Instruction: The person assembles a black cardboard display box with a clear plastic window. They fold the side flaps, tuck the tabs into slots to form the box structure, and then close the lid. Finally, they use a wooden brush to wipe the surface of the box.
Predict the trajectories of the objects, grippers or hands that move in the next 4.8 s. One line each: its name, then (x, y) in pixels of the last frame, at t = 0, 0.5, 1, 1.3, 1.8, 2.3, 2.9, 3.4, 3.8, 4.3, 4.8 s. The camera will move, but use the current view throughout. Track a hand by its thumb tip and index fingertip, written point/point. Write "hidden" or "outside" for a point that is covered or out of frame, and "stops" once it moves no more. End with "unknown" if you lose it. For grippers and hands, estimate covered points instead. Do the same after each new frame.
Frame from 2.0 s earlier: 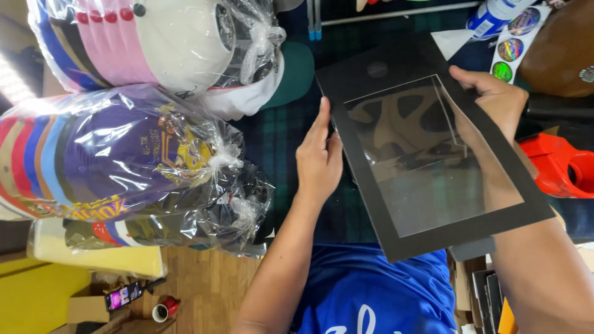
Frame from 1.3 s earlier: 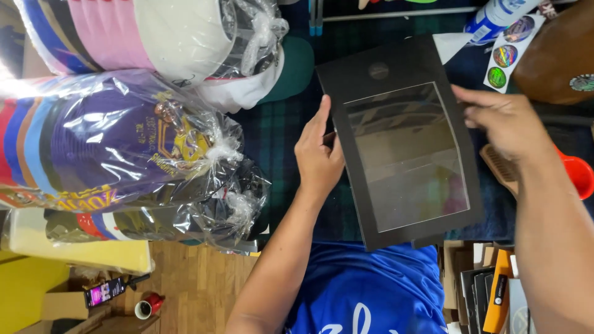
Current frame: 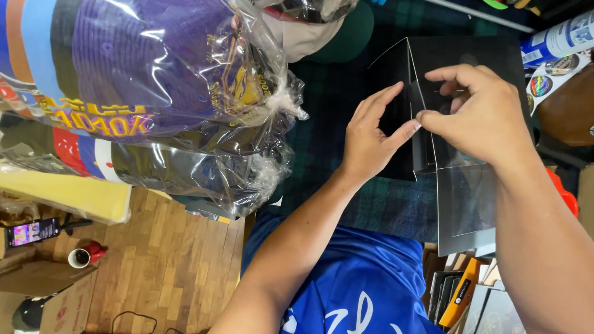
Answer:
black cardboard box with clear window: (450, 130) (452, 129) (450, 129) (446, 127) (452, 129) (451, 137) (524, 124) (553, 113) (545, 141) (552, 139) (579, 138)
left hand: (417, 123)/(400, 86) (412, 123)/(411, 97) (411, 123)/(407, 97) (409, 123)/(407, 97) (396, 116)/(390, 76) (409, 75)/(395, 35) (454, 175)/(448, 93) (454, 135)/(495, 100) (430, 182)/(439, 153) (449, 155)/(440, 162) (539, 218)/(546, 213)
right hand: (425, 117)/(426, 79) (428, 116)/(425, 78) (417, 117)/(420, 79) (414, 116)/(418, 78) (403, 115)/(405, 80) (516, 106)/(512, 95) outside/(555, 141) (528, 175)/outside (508, 216)/(543, 215) (539, 212)/(534, 205) (548, 213)/(563, 183)

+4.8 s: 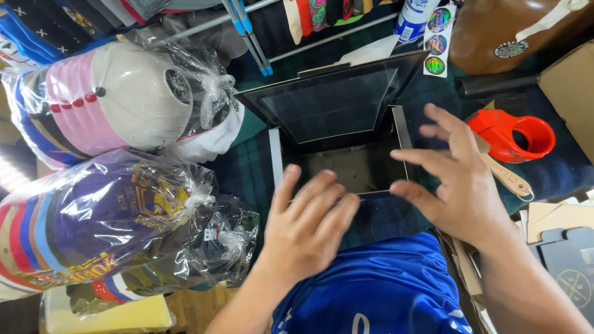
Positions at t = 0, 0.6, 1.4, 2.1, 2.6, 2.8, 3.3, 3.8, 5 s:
black cardboard box with clear window: (336, 139) (337, 146) (312, 125) (323, 139) (327, 148) (326, 147) (331, 151) (337, 156) (325, 158)
left hand: (346, 207)/(354, 199) (355, 205)/(364, 193) (268, 152)/(258, 133) (351, 216)/(341, 167) (358, 136)/(329, 84) (351, 132)/(344, 79) (344, 118)/(346, 87) (356, 131)/(363, 102) (340, 136)/(340, 125)
right hand: (393, 187)/(396, 156) (397, 167)/(390, 157) (360, 60)/outside (340, 96)/(336, 75) (350, 99)/(340, 87) (362, 112)/(345, 91) (347, 179)/(366, 140) (357, 169)/(364, 139) (351, 171)/(358, 146)

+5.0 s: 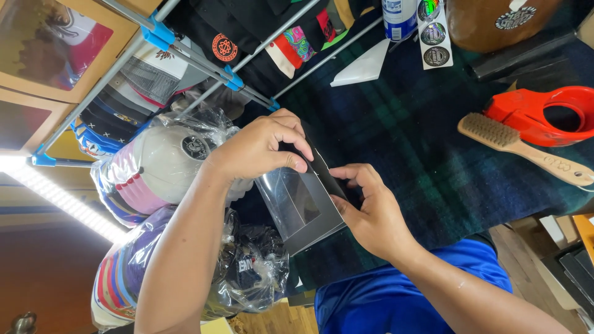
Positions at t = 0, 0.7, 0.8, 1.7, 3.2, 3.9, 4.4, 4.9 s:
black cardboard box with clear window: (302, 193) (303, 193) (303, 193) (301, 191) (299, 191) (292, 191) (293, 166) (297, 176)
left hand: (311, 171)/(310, 160) (313, 164)/(314, 159) (313, 165)/(314, 159) (313, 168)/(317, 162) (296, 135)/(296, 109) (313, 239)/(275, 201) (264, 234)/(244, 190) (258, 198)/(233, 179)
right hand: (330, 200)/(333, 175) (334, 203)/(332, 181) (334, 203)/(332, 181) (331, 205)/(328, 184) (325, 196)/(319, 177) (288, 132)/(276, 128) (335, 163)/(336, 135) (325, 162)/(333, 122)

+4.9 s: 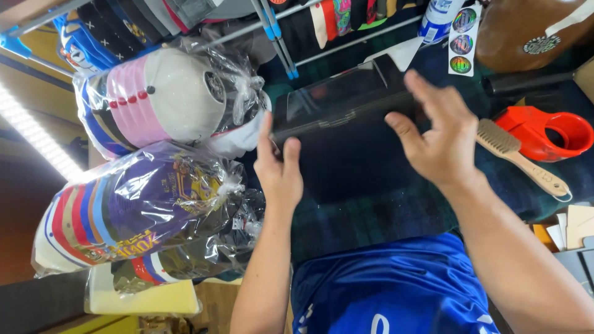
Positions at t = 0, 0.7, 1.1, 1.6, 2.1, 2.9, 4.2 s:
black cardboard box with clear window: (345, 125) (352, 131) (357, 127) (356, 133) (356, 135) (352, 133) (350, 52)
left hand: (290, 143)/(265, 120) (316, 134)/(301, 121) (296, 122)/(263, 103) (332, 93)/(336, 87) (335, 83)/(340, 87) (332, 86)/(336, 93) (309, 73)/(312, 68)
right hand: (384, 114)/(410, 72) (386, 117)/(393, 70) (396, 109)/(408, 51) (358, 92)/(355, 81) (350, 83)/(351, 85) (348, 83)/(349, 86) (364, 107)/(377, 79)

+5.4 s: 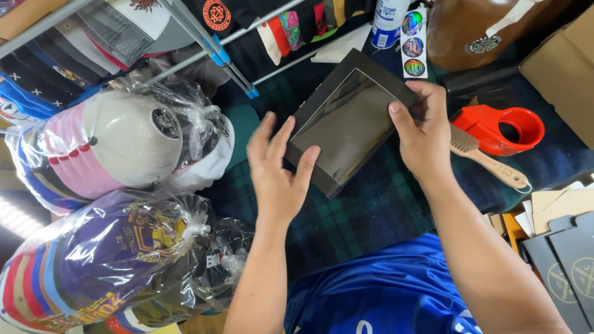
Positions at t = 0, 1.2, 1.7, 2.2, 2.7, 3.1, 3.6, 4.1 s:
black cardboard box with clear window: (348, 121) (314, 128) (306, 129) (309, 131) (306, 133) (310, 133) (306, 135) (313, 132)
wooden brush: (484, 161) (466, 158) (307, 186) (278, 156) (396, 157) (421, 142) (294, 116) (325, 188)
left hand: (317, 148)/(291, 118) (303, 192)/(259, 171) (294, 195)/(273, 178) (301, 197)/(284, 188) (299, 196)/(273, 189) stops
right hand: (396, 103)/(410, 85) (476, 176)/(479, 167) (318, 199)/(304, 174) (283, 152)/(300, 161) (422, 170)/(403, 163) (431, 154)/(435, 137) (305, 121)/(318, 128) (331, 191)/(328, 182)

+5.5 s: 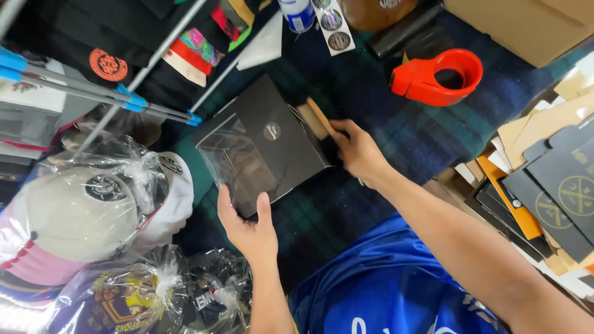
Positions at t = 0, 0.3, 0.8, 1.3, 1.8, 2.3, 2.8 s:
black cardboard box with clear window: (263, 147) (260, 145) (251, 148) (266, 170) (274, 184) (244, 240) outside
wooden brush: (332, 135) (350, 160) (371, 109) (358, 125) (358, 125) hidden hidden
left hand: (262, 195)/(222, 189) (262, 195)/(221, 189) (261, 200)/(214, 195) (239, 230)/(216, 215) (231, 243)/(221, 230) (189, 296)/(229, 229) outside
right hand: (336, 133)/(328, 125) (364, 170)/(353, 158) (378, 130)/(372, 109) (321, 175)/(313, 141) (347, 172)/(323, 147) unknown

